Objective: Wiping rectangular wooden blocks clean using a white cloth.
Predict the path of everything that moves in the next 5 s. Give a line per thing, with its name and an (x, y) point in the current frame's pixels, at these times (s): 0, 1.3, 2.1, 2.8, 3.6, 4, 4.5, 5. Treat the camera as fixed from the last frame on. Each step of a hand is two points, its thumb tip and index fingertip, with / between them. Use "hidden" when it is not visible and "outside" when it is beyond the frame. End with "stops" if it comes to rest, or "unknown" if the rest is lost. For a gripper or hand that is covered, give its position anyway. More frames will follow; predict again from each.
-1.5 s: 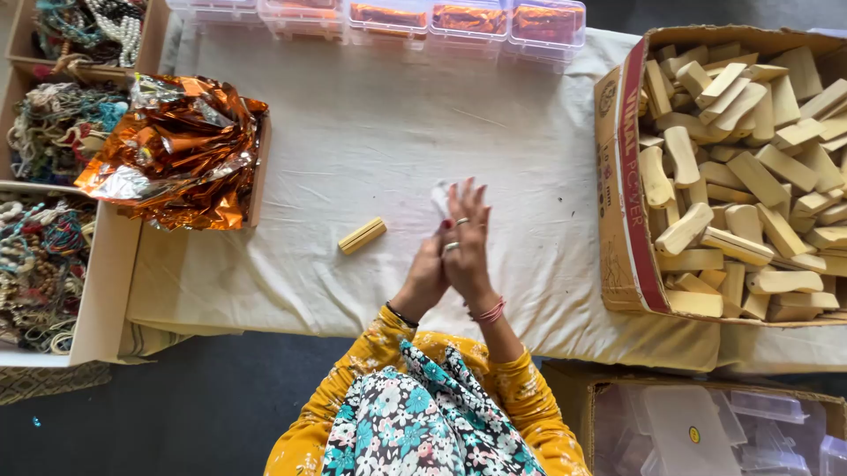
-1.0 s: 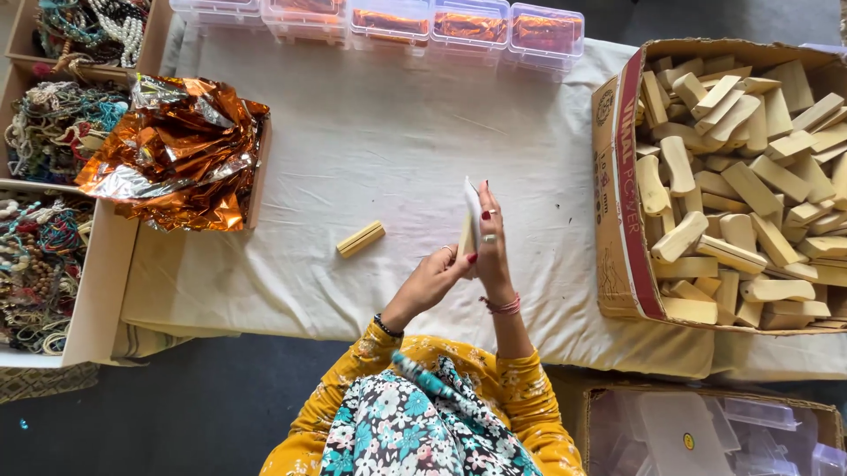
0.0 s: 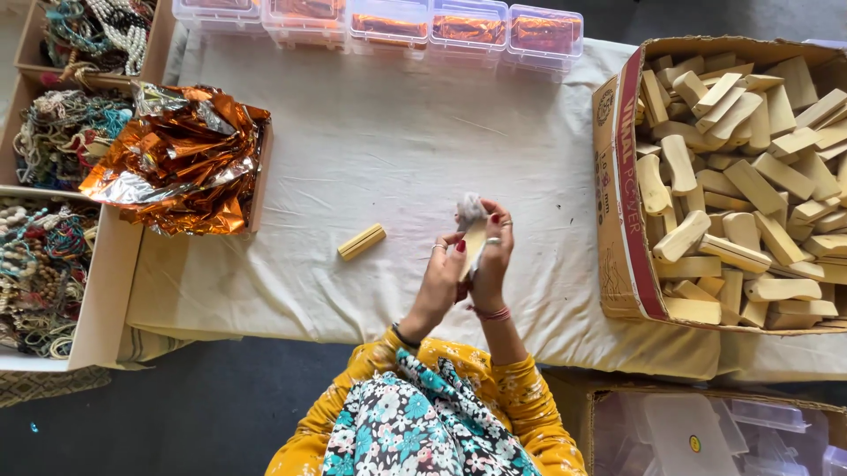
white cloth: (470, 214) (439, 232) (472, 234) (472, 239) (479, 237) (484, 234) (480, 224) (488, 215)
flat rectangular wooden block: (471, 247) (425, 215) (433, 234) (417, 226) (460, 271) (467, 259) (464, 260) (476, 241)
left hand: (459, 248)/(466, 239) (425, 221)/(445, 215) (426, 230)/(433, 221) (409, 225)/(422, 223) (464, 260)/(447, 287) (453, 249)/(442, 279) (458, 253)/(448, 286) (470, 256)/(465, 281)
right hand: (496, 217)/(480, 208) (445, 262)/(446, 208) (500, 232)/(474, 214) (513, 231)/(471, 214) (504, 230)/(478, 227) (505, 239)/(478, 229) (499, 228)/(475, 226) (505, 223)/(478, 212)

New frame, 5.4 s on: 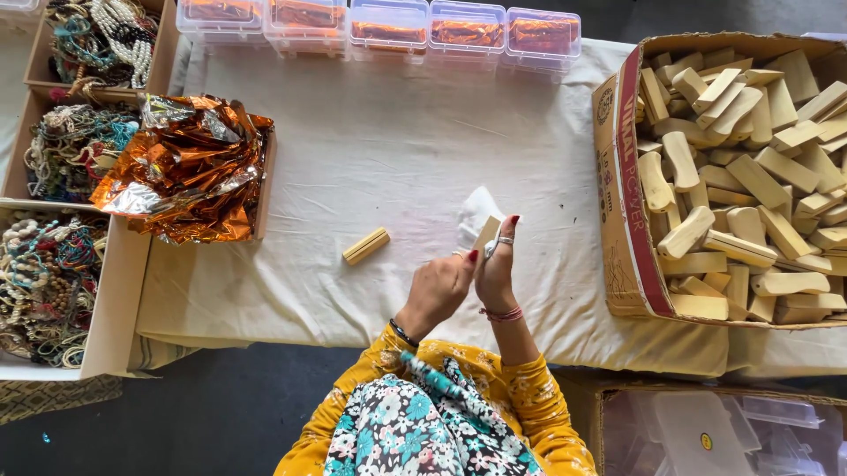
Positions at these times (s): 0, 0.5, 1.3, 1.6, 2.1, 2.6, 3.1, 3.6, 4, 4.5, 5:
white cloth: (478, 217) (430, 237) (479, 229) (476, 233) (493, 241) (495, 252) (491, 252) (487, 234) (483, 230) (487, 234) (491, 229)
flat rectangular wooden block: (484, 239) (449, 212) hidden hidden (465, 265) (468, 265) (464, 269) (468, 267) (471, 266) (475, 265) (476, 259)
left hand: (472, 254)/(462, 279) (435, 240)/(450, 232) (470, 257)/(460, 274) (452, 249)/(461, 271) (452, 245)/(462, 280) (451, 244)/(459, 282) (454, 247)/(463, 279) (475, 261)/(463, 277) (473, 264)/(475, 279) (467, 251)/(465, 285) (464, 246)/(465, 283)
right hand: (517, 221)/(478, 216) (469, 255)/(439, 225) (487, 229)/(490, 210) (502, 221)/(490, 210) (503, 222)/(493, 214) (505, 233)/(488, 216) (506, 233)/(486, 219) (524, 219)/(492, 219) (513, 210)/(487, 211) (514, 215)/(483, 208) (518, 209)/(485, 219)

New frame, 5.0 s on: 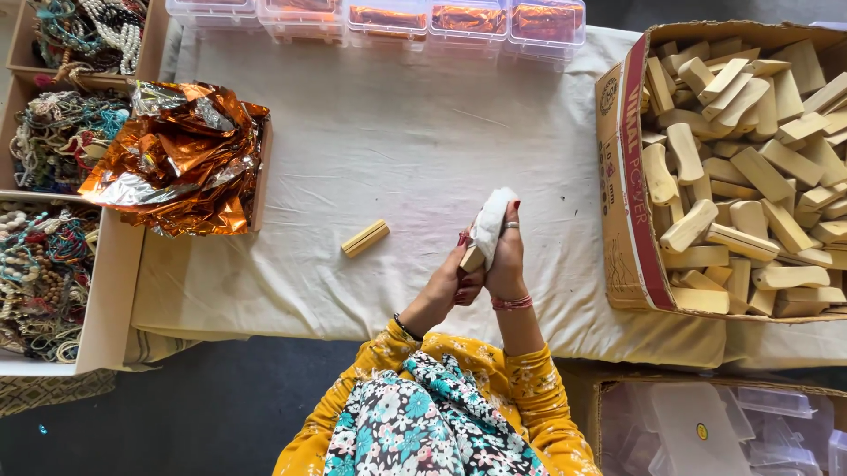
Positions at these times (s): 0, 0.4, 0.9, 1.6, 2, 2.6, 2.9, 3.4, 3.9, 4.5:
white cloth: (490, 225) (475, 226) (483, 231) (466, 247) (489, 243) (486, 244) (489, 241) (474, 215) (472, 215) (464, 221)
flat rectangular wooden block: (474, 255) (476, 244) (480, 230) (443, 235) (460, 246) (463, 250) (464, 264) hidden hidden (462, 248)
left hand: (462, 241)/(463, 278) (439, 239)/(459, 267) (455, 246)/(465, 290) (428, 229)/(436, 217) (452, 246)/(453, 246) (447, 243)/(451, 249) (473, 270)/(460, 271) (462, 253)/(457, 270) stops
right hand: (517, 204)/(484, 215) (499, 213)/(467, 222) (508, 220)/(466, 233) (472, 227)/(456, 236) (513, 224)/(482, 224) (509, 222)/(479, 233) (516, 221)/(481, 233) (484, 213)/(462, 205) (482, 215)/(488, 193) (480, 224)/(467, 210)

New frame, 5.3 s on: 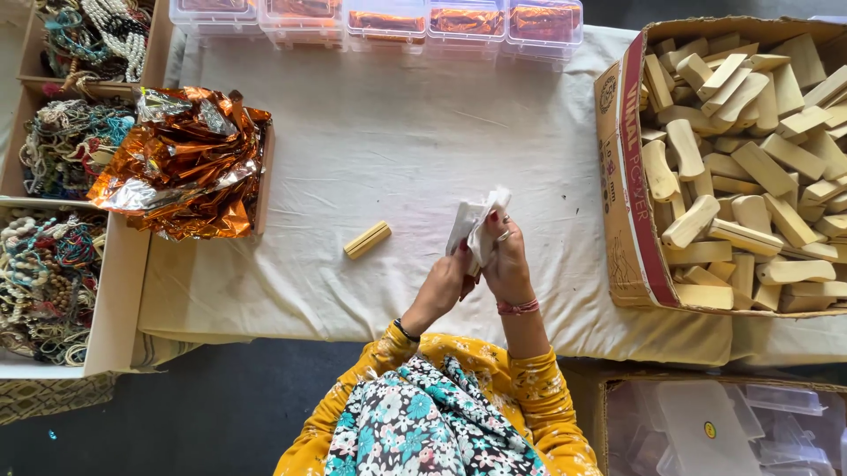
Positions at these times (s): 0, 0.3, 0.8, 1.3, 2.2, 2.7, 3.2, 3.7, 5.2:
white cloth: (478, 227) (475, 224) (477, 224) (493, 225) (516, 234) (507, 239) (480, 226) (483, 231) (487, 224)
flat rectangular wooden block: (462, 255) (462, 258) (481, 218) (475, 250) (500, 266) (494, 263) (472, 260) (469, 259) hidden
left hand: (463, 245)/(468, 284) (446, 233)/(465, 269) (465, 248)/(466, 263) (485, 261)/(468, 257) (483, 268)/(493, 287) (480, 266)/(485, 280) (459, 259)/(467, 289) (459, 259)/(462, 283) (473, 266)/(467, 275)
right hand: (500, 216)/(482, 213) (491, 218)/(473, 202) (494, 217)/(479, 204) (513, 213)/(504, 208) (539, 207)/(518, 224) (538, 217)/(517, 220) (506, 216)/(485, 222) (508, 222)/(479, 211) (498, 224)/(482, 213)

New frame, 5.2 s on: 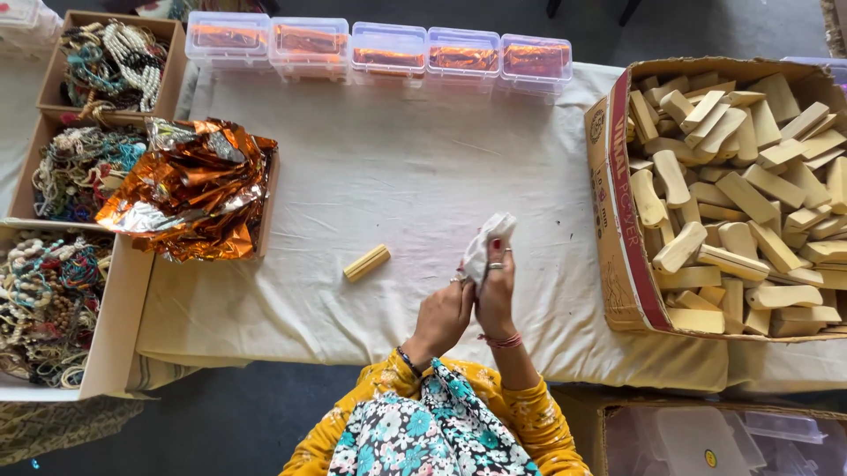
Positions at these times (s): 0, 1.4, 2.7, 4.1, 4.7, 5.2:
white cloth: (486, 245) (480, 250) (474, 245) (450, 252) (480, 242) (486, 242)
left hand: (473, 285)/(467, 295) (449, 269)/(456, 289) (459, 271)/(463, 304) (454, 278)/(444, 259) (472, 288)/(464, 273) (473, 291)/(464, 273)
right hand: (496, 244)/(480, 233) (500, 245)/(488, 239) (498, 242)/(472, 233) (457, 257)/(444, 253) (498, 239)/(477, 245) (505, 238)/(487, 238)

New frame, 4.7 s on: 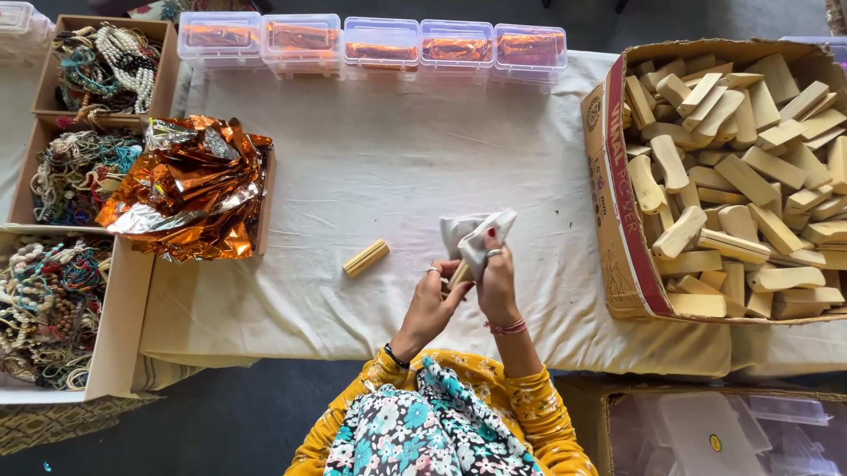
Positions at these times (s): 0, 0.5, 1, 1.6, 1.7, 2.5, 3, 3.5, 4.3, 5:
white cloth: (475, 237) (482, 236) (460, 244) (486, 239) (472, 254) (412, 272) (420, 264) (428, 257) (430, 258) (438, 254)
flat rectangular wooden block: (459, 274) (466, 269) (447, 269) (465, 262) (453, 253) (437, 239) (427, 230) (430, 232) (440, 230) hidden
left hand: (468, 282)/(460, 267) (470, 286)/(460, 268) (458, 279)/(459, 264) (457, 280)/(452, 261) (440, 264)/(433, 241) (416, 249)/(415, 224) (426, 242)/(424, 214) (416, 244)/(436, 225) (429, 253)/(440, 229) (432, 249)/(440, 225)
right hand: (493, 233)/(472, 239) (500, 231)/(483, 232) (471, 245)/(461, 246) (504, 237)/(487, 236) (494, 244)/(478, 241) (420, 285)/(423, 236) (428, 280)/(442, 230) (431, 270)/(448, 228) (432, 273)/(451, 228) (441, 267)/(468, 224)

